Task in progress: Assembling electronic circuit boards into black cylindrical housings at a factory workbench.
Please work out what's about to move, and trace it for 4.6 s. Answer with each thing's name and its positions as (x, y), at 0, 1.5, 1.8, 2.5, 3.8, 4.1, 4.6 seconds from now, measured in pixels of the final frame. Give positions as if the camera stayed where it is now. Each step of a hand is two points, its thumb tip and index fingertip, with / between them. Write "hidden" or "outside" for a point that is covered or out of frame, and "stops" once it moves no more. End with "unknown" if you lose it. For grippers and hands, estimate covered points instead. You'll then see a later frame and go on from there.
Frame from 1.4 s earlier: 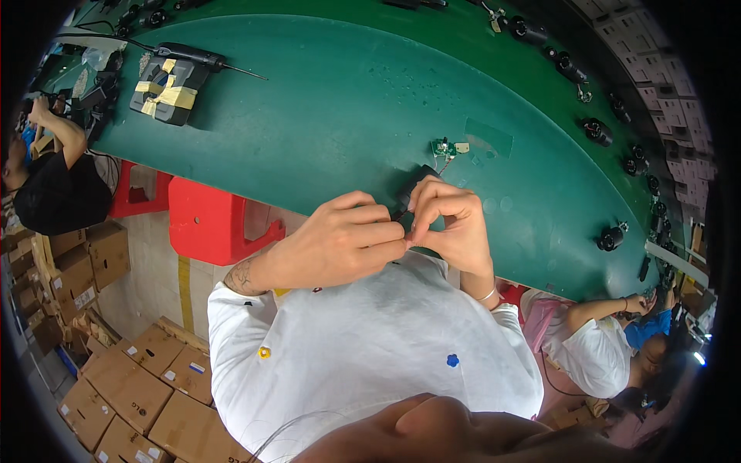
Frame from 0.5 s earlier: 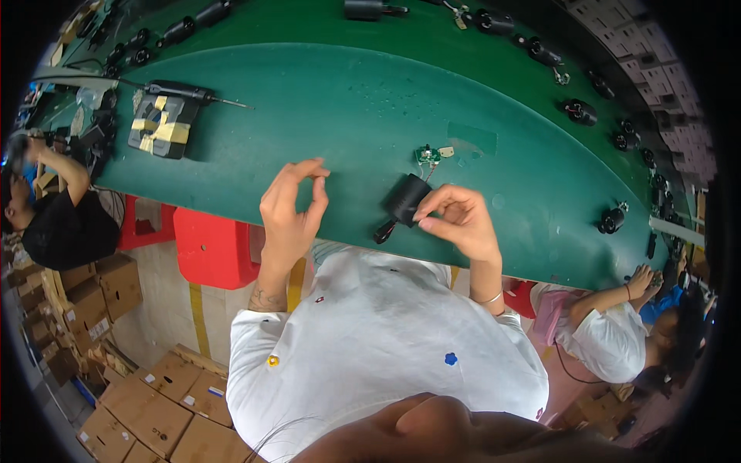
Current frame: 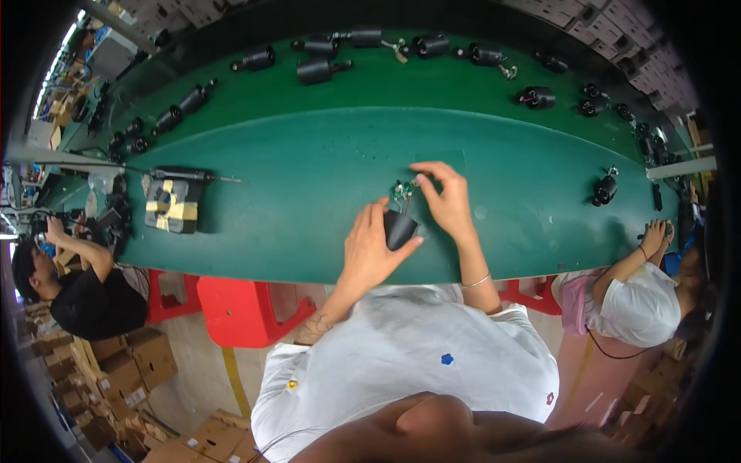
black cylindrical housing with wired circuit board: (397, 229) (379, 242) (383, 237) (382, 237) (372, 236) (363, 241) (394, 271)
black cylindrical housing with wired circuit board: (366, 37) (366, 37) (356, 37) (416, 123) (423, 197) stops
black cylindrical housing with wired circuit board: (486, 54) (486, 54) (486, 54) (486, 54) (407, 137) (404, 153) (423, 159)
left hand: (407, 238)/(385, 201) (364, 252)/(392, 209) (377, 238)/(391, 197) (376, 235)/(391, 202) (361, 226)/(378, 199) (345, 231)/(367, 204) (409, 294)/(419, 253)
right hand: (423, 181)/(415, 169) (402, 106)/(389, 90) (372, 47)/(365, 21) (417, 143)/(417, 115) (405, 154)/(415, 139) (406, 169)/(408, 143) (437, 169)/(430, 157)

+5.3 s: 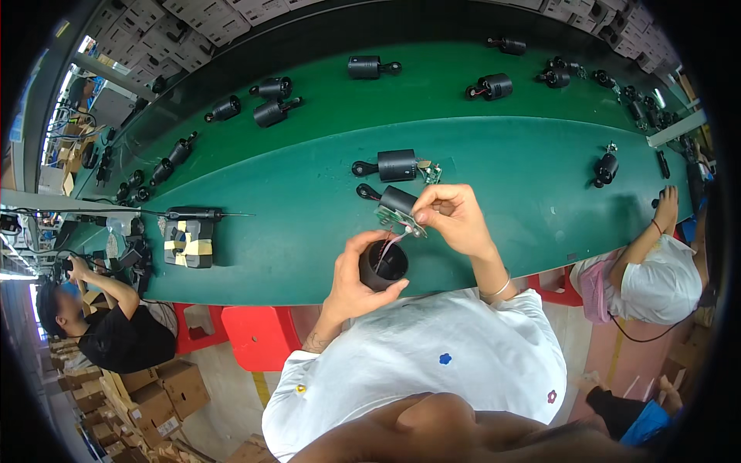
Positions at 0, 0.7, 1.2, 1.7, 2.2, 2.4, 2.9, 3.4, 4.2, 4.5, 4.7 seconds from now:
black cylindrical housing with wired circuit board: (383, 265) (380, 284) (398, 265) (388, 263) (390, 265) (389, 266) (396, 271) (384, 280) (372, 292) (403, 298) (396, 292)
left hand: (404, 281)/(391, 236) (355, 306)/(402, 255) (411, 282)/(418, 241) (400, 269)/(397, 236) (399, 277)/(400, 246) (397, 273)/(398, 242) (405, 277)/(409, 244) (381, 290)/(399, 239) (372, 325)/(383, 272) (411, 310)/(423, 281) (403, 296)/(413, 266)
right hand: (411, 218)/(412, 218) (421, 238)/(431, 236) (409, 226)/(409, 217) (389, 228)/(389, 221) (386, 236)/(375, 221) (382, 221)/(372, 198) (395, 241)/(371, 226) (403, 239)/(391, 238) (427, 229)/(426, 228) (409, 233)/(424, 246) (409, 239)/(430, 248)

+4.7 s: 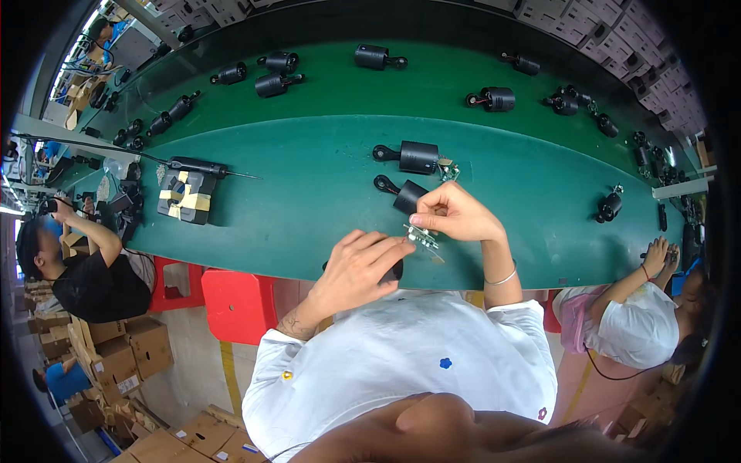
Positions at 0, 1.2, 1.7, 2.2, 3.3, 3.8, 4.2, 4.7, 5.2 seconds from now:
black cylindrical housing with wired circuit board: (390, 270) (390, 248) (398, 251) (397, 241) (393, 242) (399, 243) (400, 239) (406, 239) (411, 234)
left hand: (395, 276)/(410, 248) (410, 278)/(405, 224) (407, 284)/(413, 230) (422, 257)/(405, 209) (408, 232)/(386, 195) (410, 231)/(397, 199) (410, 228)/(394, 198) (418, 226)/(391, 199) (426, 231)/(387, 181)
right hand: (410, 222)/(428, 234) (417, 229)/(422, 216) (427, 228)/(431, 217) (417, 247)/(413, 243) (405, 251)/(402, 244) (407, 251)/(403, 247) (407, 238)/(415, 222) (410, 251)/(413, 222) (415, 230)/(415, 190)

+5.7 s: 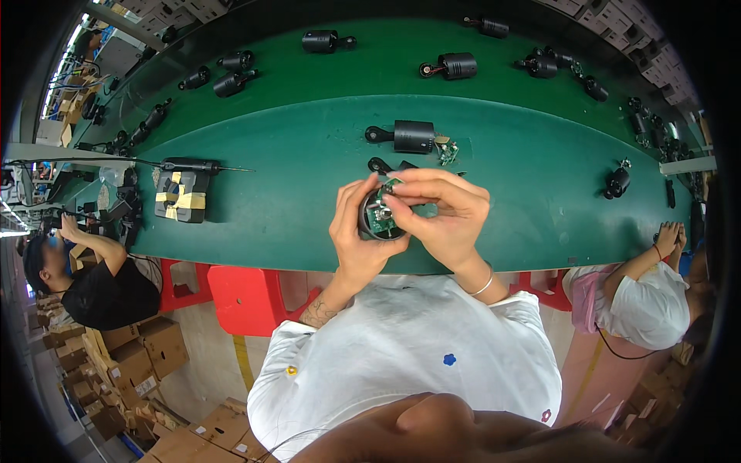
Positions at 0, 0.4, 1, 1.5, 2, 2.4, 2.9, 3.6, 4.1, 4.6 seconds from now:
black cylindrical housing with wired circuit board: (381, 215) (382, 225) (393, 217) (394, 206) (400, 207) (396, 201) (401, 206) (523, 89) (524, 96) (509, 100)
left hand: (406, 225)/(375, 176) (402, 220)/(371, 200) (396, 210)/(367, 199) (395, 203)/(365, 200) (396, 204)/(372, 200) (391, 203)/(366, 193) (395, 207)/(376, 191) (247, 430)/(241, 432) (354, 296)/(364, 265) (349, 271)/(355, 225)
right hand: (391, 209)/(397, 196) (386, 230)/(387, 220) (377, 224)/(381, 220) (374, 222)/(382, 195) (375, 226)/(388, 176) (373, 233)/(377, 178) (385, 231)/(379, 175) (520, 94)/(537, 80) (488, 104)/(503, 83) (426, 140)/(439, 108)

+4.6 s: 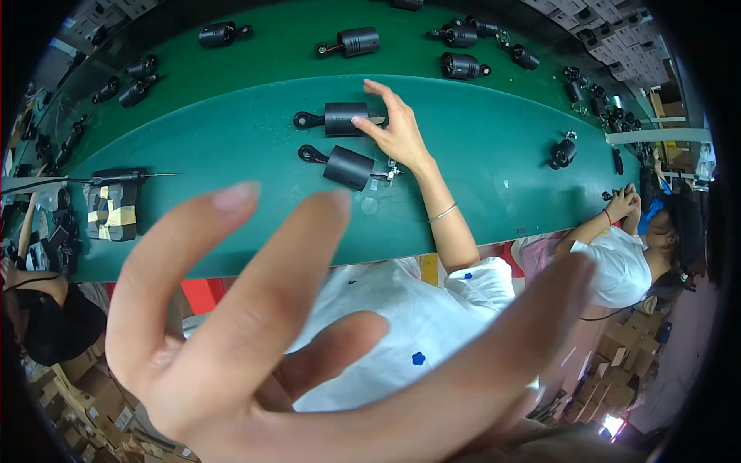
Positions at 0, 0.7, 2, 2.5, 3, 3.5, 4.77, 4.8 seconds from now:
left hand: (275, 306)/(266, 262) (306, 325)/(296, 228) (357, 324)/(338, 260) (438, 324)/(407, 261) (426, 365)/(414, 317) (449, 318)/(455, 277) (452, 287)/(459, 238) (450, 293)/(456, 247)
right hand: (356, 121)/(369, 85) (403, 140)/(407, 123) (402, 106)/(401, 99) (397, 105)/(397, 99) (400, 105)/(400, 98) (398, 107)/(398, 100) (404, 103)/(404, 110) (404, 102)/(404, 111)

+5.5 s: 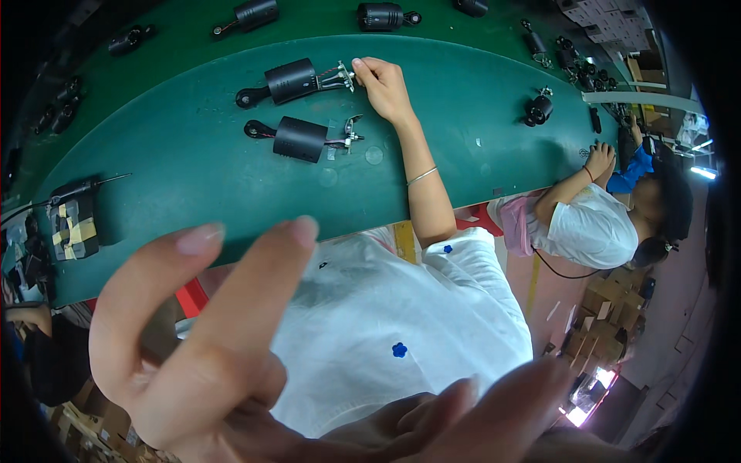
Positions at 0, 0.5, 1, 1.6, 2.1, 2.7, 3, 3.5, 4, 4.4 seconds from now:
black cylindrical housing with wired circuit board: (291, 81) (286, 81) (294, 79) (293, 81) (294, 80) (289, 81) (287, 81) (267, 180) (282, 196) (297, 225)
left hand: (397, 319)/(404, 243) (392, 330)/(425, 257) (346, 352)/(370, 278) (226, 364)/(199, 303) (152, 362)/(85, 303) (285, 108)/(287, 57) (304, 99)/(297, 64) (301, 191)/(259, 137) (314, 232)/(286, 162) (329, 256)/(304, 184)
right hand: (354, 63)/(359, 85) (353, 60)/(357, 80) (360, 65)/(360, 82) (358, 62)/(359, 81) (360, 64)/(359, 81) (352, 66)/(354, 79) (354, 68)/(355, 73) (360, 114)/(358, 111) (327, 130)/(326, 133) (315, 134)/(314, 139)

